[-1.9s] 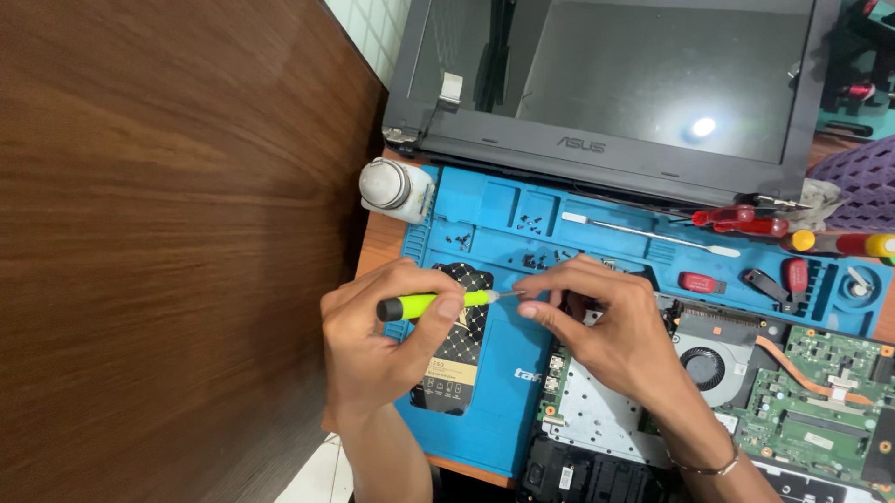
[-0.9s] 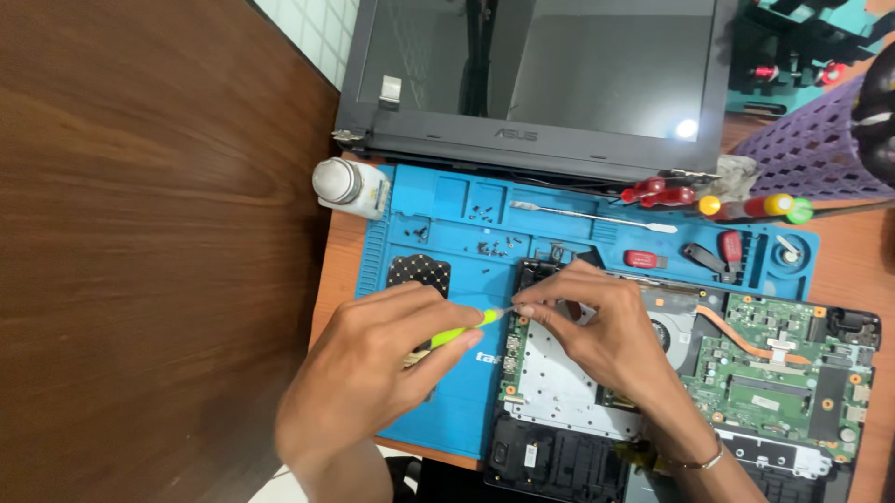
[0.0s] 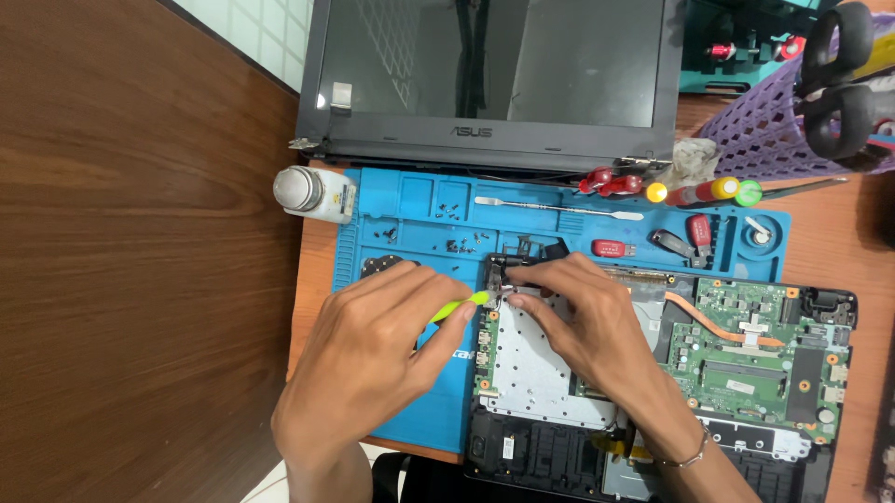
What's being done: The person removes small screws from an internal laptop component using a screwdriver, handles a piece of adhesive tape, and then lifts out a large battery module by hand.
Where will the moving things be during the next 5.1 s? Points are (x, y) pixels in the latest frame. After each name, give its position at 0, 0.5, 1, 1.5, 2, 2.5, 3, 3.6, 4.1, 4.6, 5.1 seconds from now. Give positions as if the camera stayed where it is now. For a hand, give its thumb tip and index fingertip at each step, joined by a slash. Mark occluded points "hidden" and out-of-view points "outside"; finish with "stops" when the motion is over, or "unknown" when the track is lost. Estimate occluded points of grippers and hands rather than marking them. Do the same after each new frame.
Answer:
lime green screwdriver: (454, 307) (453, 282) (490, 272) hidden hidden hidden hidden hidden hidden hidden (495, 269)
left hand: (465, 311)/(457, 304) (462, 281)/(448, 282) (480, 279)/(475, 273) (482, 281)/(486, 269) (482, 285)/(486, 271) (492, 286)/(497, 274) (489, 283)/(496, 260) (483, 285)/(491, 265) (478, 281)/(488, 262) (518, 258)/(479, 260) (492, 276)/(475, 265)
right hand: (514, 303)/(514, 275) (529, 295)/(530, 279) (532, 295)/(530, 277) (531, 297)/(530, 279) (533, 293)/(532, 277) stops

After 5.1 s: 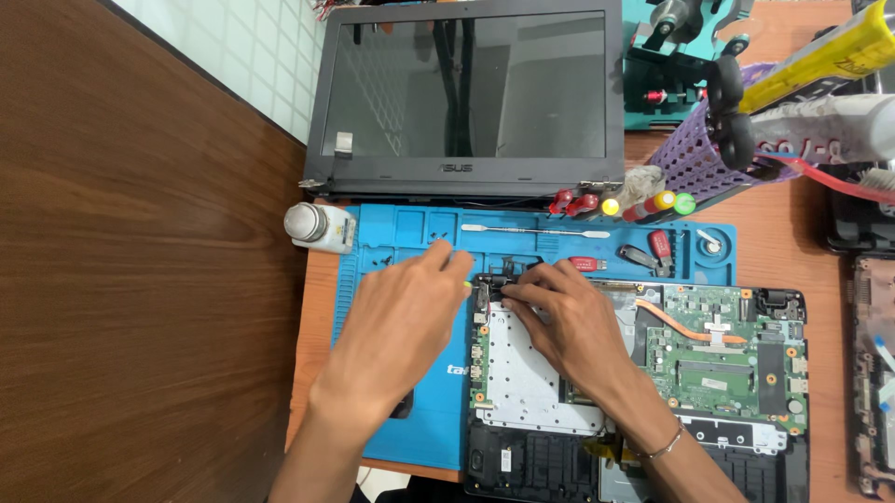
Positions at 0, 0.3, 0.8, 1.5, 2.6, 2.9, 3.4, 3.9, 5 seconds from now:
lime green screwdriver: (466, 285) (410, 287) (320, 309) (297, 315) (447, 326) (449, 299) hidden hidden hidden
left hand: (464, 291)/(448, 284) (425, 289)/(400, 294) (327, 309)/(315, 307) (304, 316)/(294, 318) (446, 341)/(421, 347) (451, 303)/(432, 311) (440, 306)/(447, 297) (455, 318)/(460, 298) (443, 306)/(445, 292)
right hand: (510, 307)/(507, 293) (503, 307)/(500, 293) (410, 293)/(400, 279) (388, 283)/(373, 268) (499, 337)/(493, 297) (505, 332)/(503, 300) stops

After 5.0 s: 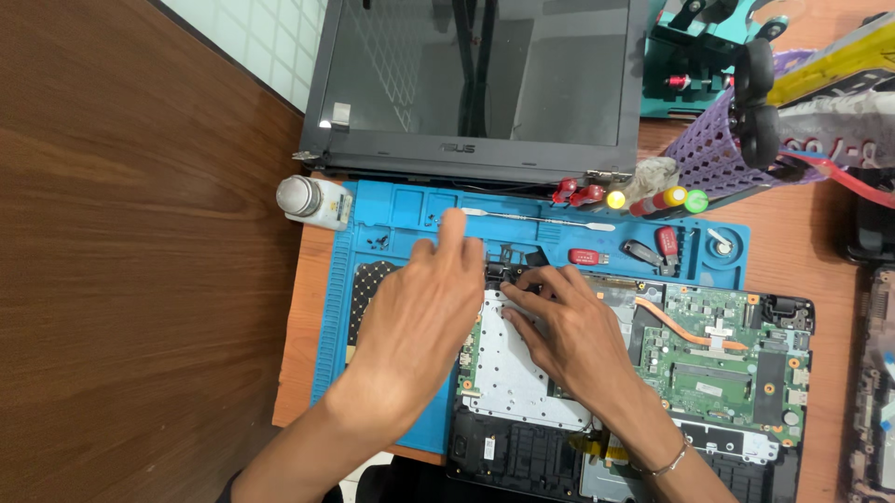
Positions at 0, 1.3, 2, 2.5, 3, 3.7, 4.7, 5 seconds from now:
left hand: (439, 288)/(442, 274) (458, 285)/(459, 274) (477, 274)/(449, 269) (456, 287)/(448, 282) (462, 291)/(463, 280) (463, 290)/(461, 281) (444, 291)/(448, 272) (462, 288)/(465, 277)

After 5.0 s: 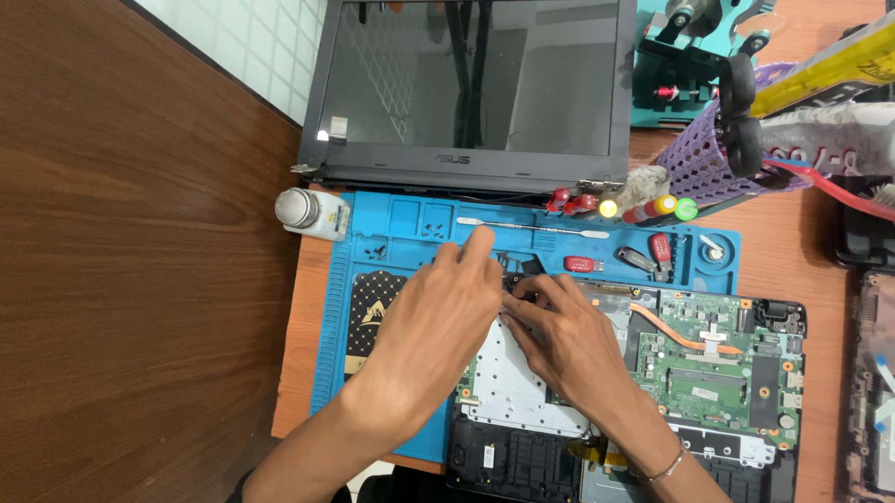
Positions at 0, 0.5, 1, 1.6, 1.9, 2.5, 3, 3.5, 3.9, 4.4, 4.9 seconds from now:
lime green screwdriver: hidden hidden hidden hidden hidden (402, 293) (398, 286) (377, 286) (375, 315) (478, 272) (631, 209)
left hand: (458, 296)/(461, 285) (457, 295)/(456, 281) (457, 291)/(455, 286) (460, 292)/(453, 291) (447, 288)/(441, 292) (398, 302)/(381, 301) (386, 295)/(370, 297) (360, 294)/(347, 296) (352, 327)/(351, 321) (492, 284)/(487, 281) (672, 231)/(661, 208)
right hand: (511, 325)/(505, 303) (509, 325)/(503, 299) (511, 327)/(503, 300) (510, 327)/(502, 300) (511, 327)/(503, 300) (503, 324)/(499, 296) (463, 295)/(460, 266) (440, 271)/(436, 258) (467, 288)/(458, 259) (584, 301)/(592, 273) (669, 316)/(682, 280)

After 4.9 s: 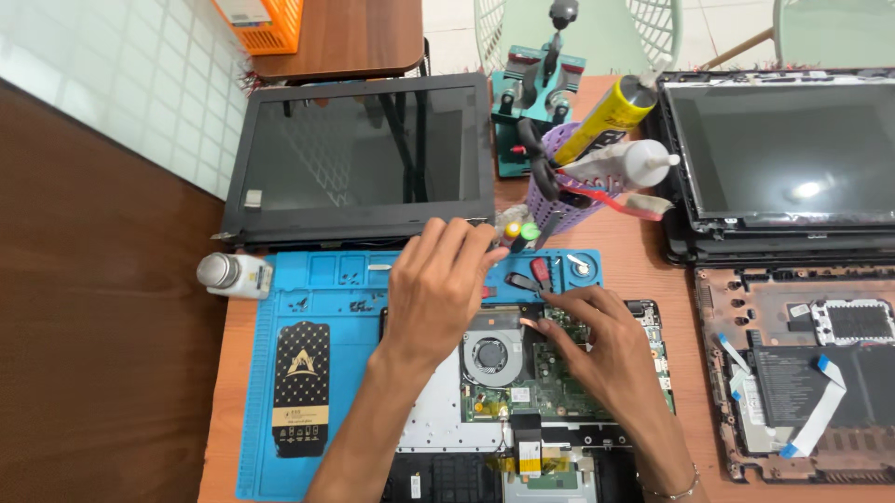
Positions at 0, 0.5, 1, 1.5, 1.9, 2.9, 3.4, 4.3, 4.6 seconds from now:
lime green screwdriver: (496, 245) (499, 235) (504, 234) (507, 215) stops
left hand: (506, 253)/(491, 236) (514, 242)/(501, 228) (511, 243)/(509, 223) (317, 342)/(313, 329) (307, 398)/(266, 380) (309, 430)/(276, 396) (309, 428)/(275, 394) stops
right hand: (542, 326)/(546, 295) (549, 328)/(553, 295) (539, 324)/(544, 293) (445, 350)/(441, 304) (351, 406)/(328, 361) (334, 378)/(302, 305) (336, 381)/(301, 288) (333, 391)/(300, 302) (338, 387)/(303, 285)

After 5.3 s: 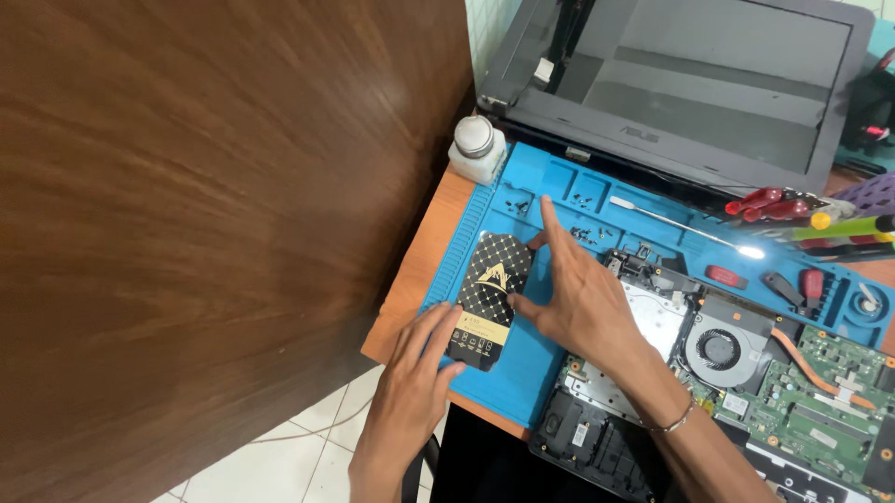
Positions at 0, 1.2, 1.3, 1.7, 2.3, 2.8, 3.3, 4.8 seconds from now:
black and gold patterned card: (488, 299) (501, 290) (514, 287) (634, 293) outside outside outside outside
left hand: (462, 365)/(456, 307) (490, 346)/(485, 295) (499, 320)/(486, 274) (655, 279)/(645, 272) outside outside outside outside
right hand: (513, 306)/(558, 193) (532, 298)/(564, 201) (555, 300)/(596, 198) (702, 301)/(702, 305) outside outside outside outside

